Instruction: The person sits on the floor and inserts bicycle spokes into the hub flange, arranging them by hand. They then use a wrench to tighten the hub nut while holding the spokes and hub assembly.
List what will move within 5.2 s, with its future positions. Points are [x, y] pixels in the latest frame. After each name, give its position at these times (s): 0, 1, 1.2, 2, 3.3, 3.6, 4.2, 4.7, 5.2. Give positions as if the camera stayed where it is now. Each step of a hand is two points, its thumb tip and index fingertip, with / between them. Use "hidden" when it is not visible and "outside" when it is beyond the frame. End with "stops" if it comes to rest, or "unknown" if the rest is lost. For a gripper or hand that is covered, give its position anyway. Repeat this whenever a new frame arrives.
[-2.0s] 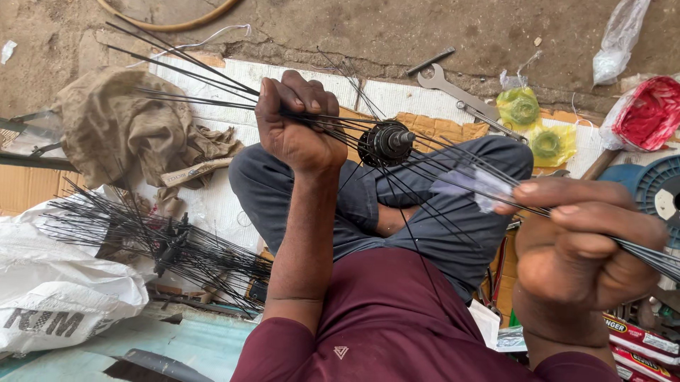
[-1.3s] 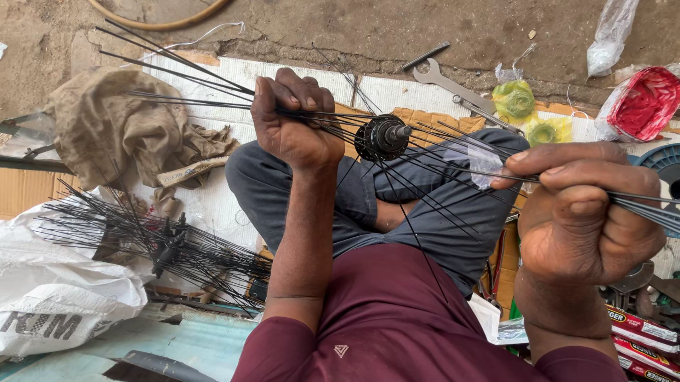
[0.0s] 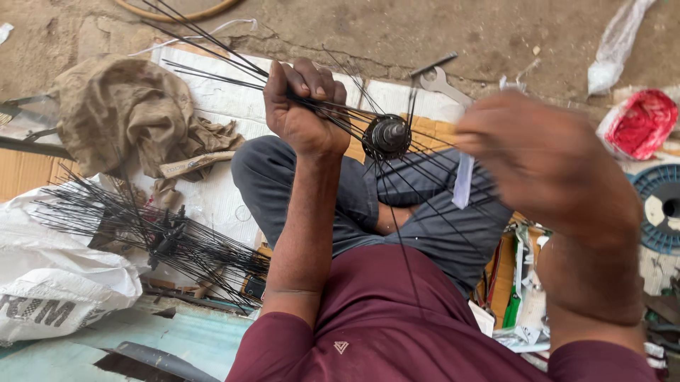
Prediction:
black bicycle hub with spokes: [386, 137] [385, 142] [384, 138] [385, 122] [391, 110] [392, 111] [393, 111] [388, 103] [371, 83]
bunch of loose black spokes: [510, 143] [599, 171] [586, 176] [497, 185] [570, 190] [553, 180] [500, 182] hidden hidden
small clear plastic wrapper: [463, 180] [375, 158] stops
left hand: [269, 67]/[297, 93] [265, 74]/[294, 103] [262, 74]/[292, 100] [259, 67]/[291, 90] [293, 90]/[297, 94] [295, 90]/[296, 93] [293, 82]/[299, 91] [282, 76]/[290, 84] [247, 10]/[300, 27]
right hand: [463, 141]/[468, 131] [569, 164]/[539, 143] [548, 172]/[533, 151] [446, 152]/[448, 134] [536, 203]/[513, 170] [516, 190]/[493, 163] [508, 190]/[526, 118] [471, 218]/[501, 130] [394, 117]/[396, 91]

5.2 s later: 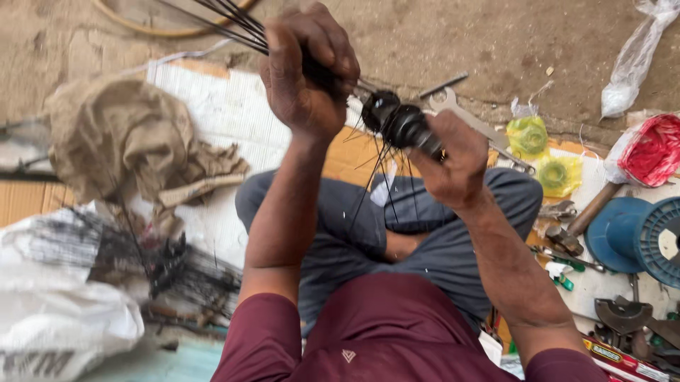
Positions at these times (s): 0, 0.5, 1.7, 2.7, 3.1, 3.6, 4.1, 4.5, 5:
black bicycle hub with spokes: [396, 120] [327, 94] [356, 77] [362, 77] [369, 79] [368, 81] [355, 76] stops
single black spoke: hidden hidden hidden [481, 96] [446, 124] hidden hidden hidden hidden
left hand: [268, 43]/[321, 58] [189, 27]/[249, 29] [245, 37]/[288, 32] [270, 35]/[305, 32] [279, 32]/[317, 33] [277, 36]/[313, 33] [258, 35]/[293, 31] [251, 31]/[294, 30] [273, 25]/[310, 27]
right hand: [409, 142]/[412, 117] [450, 100]/[453, 97] [539, 63]/[550, 60] [450, 91]/[468, 79] [386, 115]/[413, 75] [414, 92]/[428, 54] [452, 131]/[452, 119] [470, 92]/[467, 83] [465, 106]/[451, 94]

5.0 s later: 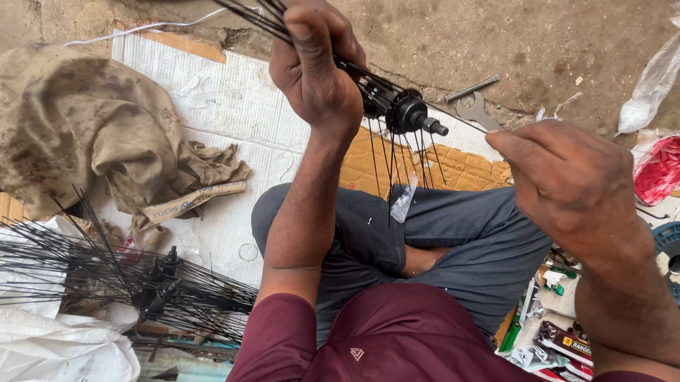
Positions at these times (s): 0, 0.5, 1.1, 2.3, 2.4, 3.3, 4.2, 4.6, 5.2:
black bicycle hub with spokes: [395, 107] [380, 115] [397, 134] [537, 341] [541, 340] [578, 310] [558, 344] [561, 348] [552, 311]
single black spoke: [542, 159] [533, 150] [505, 184] hidden hidden hidden hidden hidden hidden
left hand: [299, 37]/[340, 37] [312, 19]/[344, 28] [355, 33]/[382, 54] [635, 265]/[582, 254] [636, 270]/[577, 261] [672, 289]/[599, 253] [653, 297]/[594, 271] [676, 300]/[603, 270] [635, 258]/[597, 237]
right hand: [508, 148]/[496, 136] [491, 138]/[474, 129] [493, 225]/[518, 172] [527, 180]/[490, 178] [554, 167]/[523, 171] [652, 176]/[611, 181] [589, 152]/[589, 156] [561, 127]/[533, 145] [634, 155]/[606, 142]

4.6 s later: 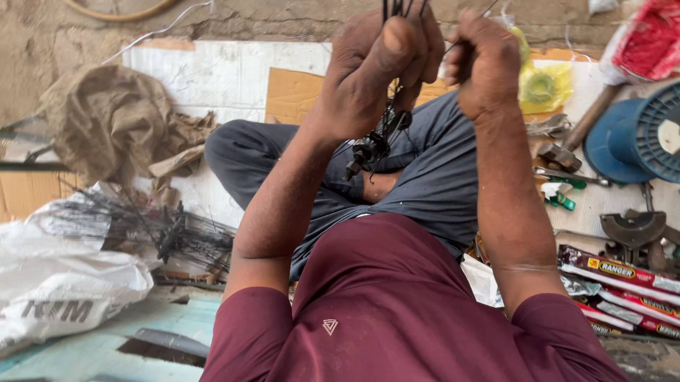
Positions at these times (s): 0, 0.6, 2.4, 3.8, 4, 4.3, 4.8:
black bicycle hub with spokes: [378, 140] [376, 117] [393, 118] [398, 106] [401, 106] [414, 72] [388, 71]
left hand: [389, 36]/[412, 70] [362, 20]/[404, 46] unknown
right hand: [476, 8]/[462, 38] outside [410, 43]/[422, 18] [536, 34]/[476, 35] [512, 26]/[464, 26] outside/[463, 8] outside

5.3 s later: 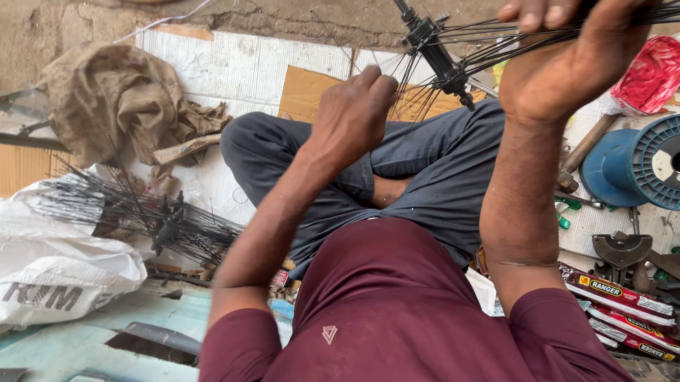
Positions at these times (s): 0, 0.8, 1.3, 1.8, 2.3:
black bicycle hub with spokes: [437, 56] [438, 60] [358, 76] [334, 93] [353, 107]
left hand: [394, 92]/[387, 92] [428, 35]/[433, 6] [335, 28]/[349, 18] [270, 79]/[310, 46] [339, 23]/outside
right hand: [628, 1]/[579, 5] outside [375, 84]/outside [386, 91]/[383, 78] [410, 26]/[410, 27]

